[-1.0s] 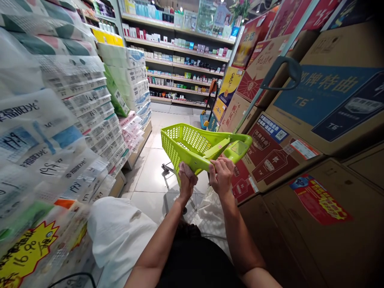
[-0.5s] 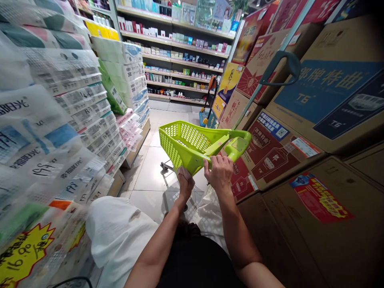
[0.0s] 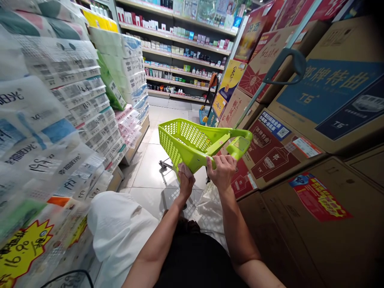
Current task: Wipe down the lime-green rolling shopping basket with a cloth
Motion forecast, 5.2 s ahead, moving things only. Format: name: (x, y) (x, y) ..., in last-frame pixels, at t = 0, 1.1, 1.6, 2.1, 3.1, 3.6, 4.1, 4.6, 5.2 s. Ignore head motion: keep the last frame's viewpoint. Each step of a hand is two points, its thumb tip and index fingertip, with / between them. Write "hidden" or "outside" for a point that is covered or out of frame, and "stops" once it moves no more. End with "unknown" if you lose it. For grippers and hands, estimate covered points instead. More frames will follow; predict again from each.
lime-green rolling shopping basket: (198, 145) (194, 145) (194, 147) (197, 150) (198, 149) (199, 151) (198, 151) (194, 152) (189, 152)
pinkish cleaning cloth: (185, 170) (185, 167) (185, 167) (185, 164) (193, 156) (197, 155) (181, 151) (174, 153) (169, 154)
left hand: (192, 176)/(183, 165) (188, 173)/(181, 162) (188, 171)/(186, 165) (187, 168)/(186, 161) (193, 165)/(197, 154) (197, 167)/(202, 156) (184, 159)/(185, 153) (178, 161)/(178, 154) (174, 161)/(176, 156)
right hand: (207, 158)/(211, 161) (210, 161)/(213, 164) (213, 163)/(215, 164) (218, 165)/(219, 168) (225, 168)/(224, 169) (234, 171)/(229, 170) (235, 168)/(229, 168) (225, 162)/(224, 160) (215, 162)/(214, 156)

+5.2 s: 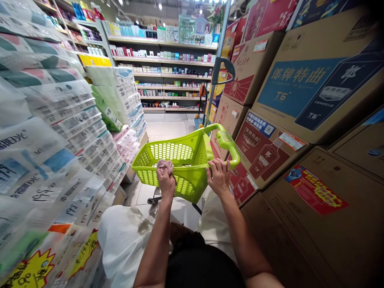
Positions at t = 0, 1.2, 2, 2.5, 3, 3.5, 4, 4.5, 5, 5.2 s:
pinkish cleaning cloth: (165, 167) hidden (142, 166) (143, 168) (169, 167) (193, 164) (193, 177) (197, 173) (172, 174) (184, 172)
right hand: (209, 169)/(207, 164) (177, 172)/(174, 169) (171, 171)/(169, 171) (176, 169)/(176, 171) (199, 165)/(198, 168) (220, 165)/(215, 159) (217, 165)/(213, 162) (213, 165)/(210, 163) (206, 166)/(203, 164) (204, 166)/(201, 164)

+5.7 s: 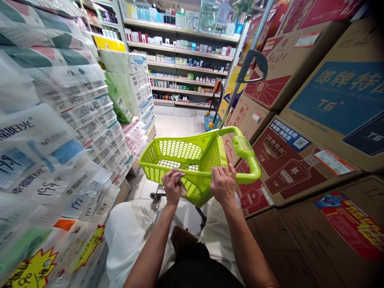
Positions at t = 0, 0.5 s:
pinkish cleaning cloth: (176, 177) (145, 170)
left hand: (177, 179)/(182, 174) (146, 172)/(146, 167)

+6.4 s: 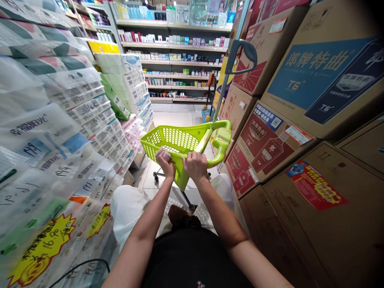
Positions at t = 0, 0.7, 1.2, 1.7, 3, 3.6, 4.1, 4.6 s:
pinkish cleaning cloth: (163, 155) (173, 172) (177, 169) (184, 164) (168, 156) (166, 161) (150, 169) (154, 176)
left hand: (169, 163)/(165, 157) (177, 177)/(173, 170) (180, 173)/(180, 167) (187, 171)/(189, 165) (170, 164)/(174, 153) (167, 169)/(170, 158) (151, 176)/(153, 164) (150, 185)/(160, 172)
right hand: (183, 158)/(189, 158) (184, 158)/(190, 159) (189, 160)/(191, 160) (219, 153)/(215, 152) (216, 155)/(212, 159) (209, 149)/(206, 147) (200, 153)/(204, 156) (185, 161)/(189, 165)

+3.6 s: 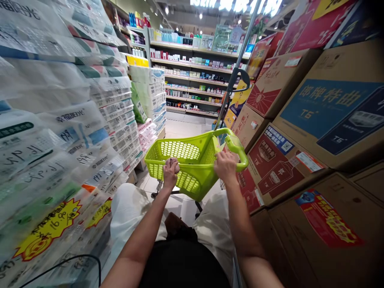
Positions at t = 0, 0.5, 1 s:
lime-green rolling shopping basket: (190, 161) (194, 163) (198, 161)
pinkish cleaning cloth: (173, 166) (158, 170) (160, 178)
left hand: (173, 174)/(178, 163) (157, 177)/(161, 166) (154, 186)/(166, 175)
right hand: (217, 160)/(214, 158) (207, 162)/(211, 167) (192, 168)/(195, 173)

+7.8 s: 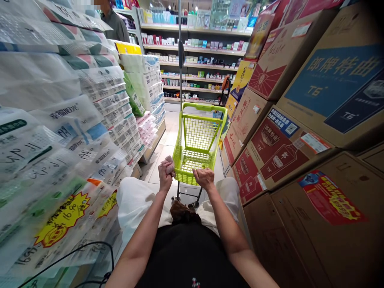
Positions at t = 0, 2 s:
pinkish cleaning cloth: (169, 166) (179, 166)
left hand: (170, 172)/(171, 164) (181, 169)/(181, 166)
right hand: (193, 169)/(197, 177) (204, 171)/(205, 179)

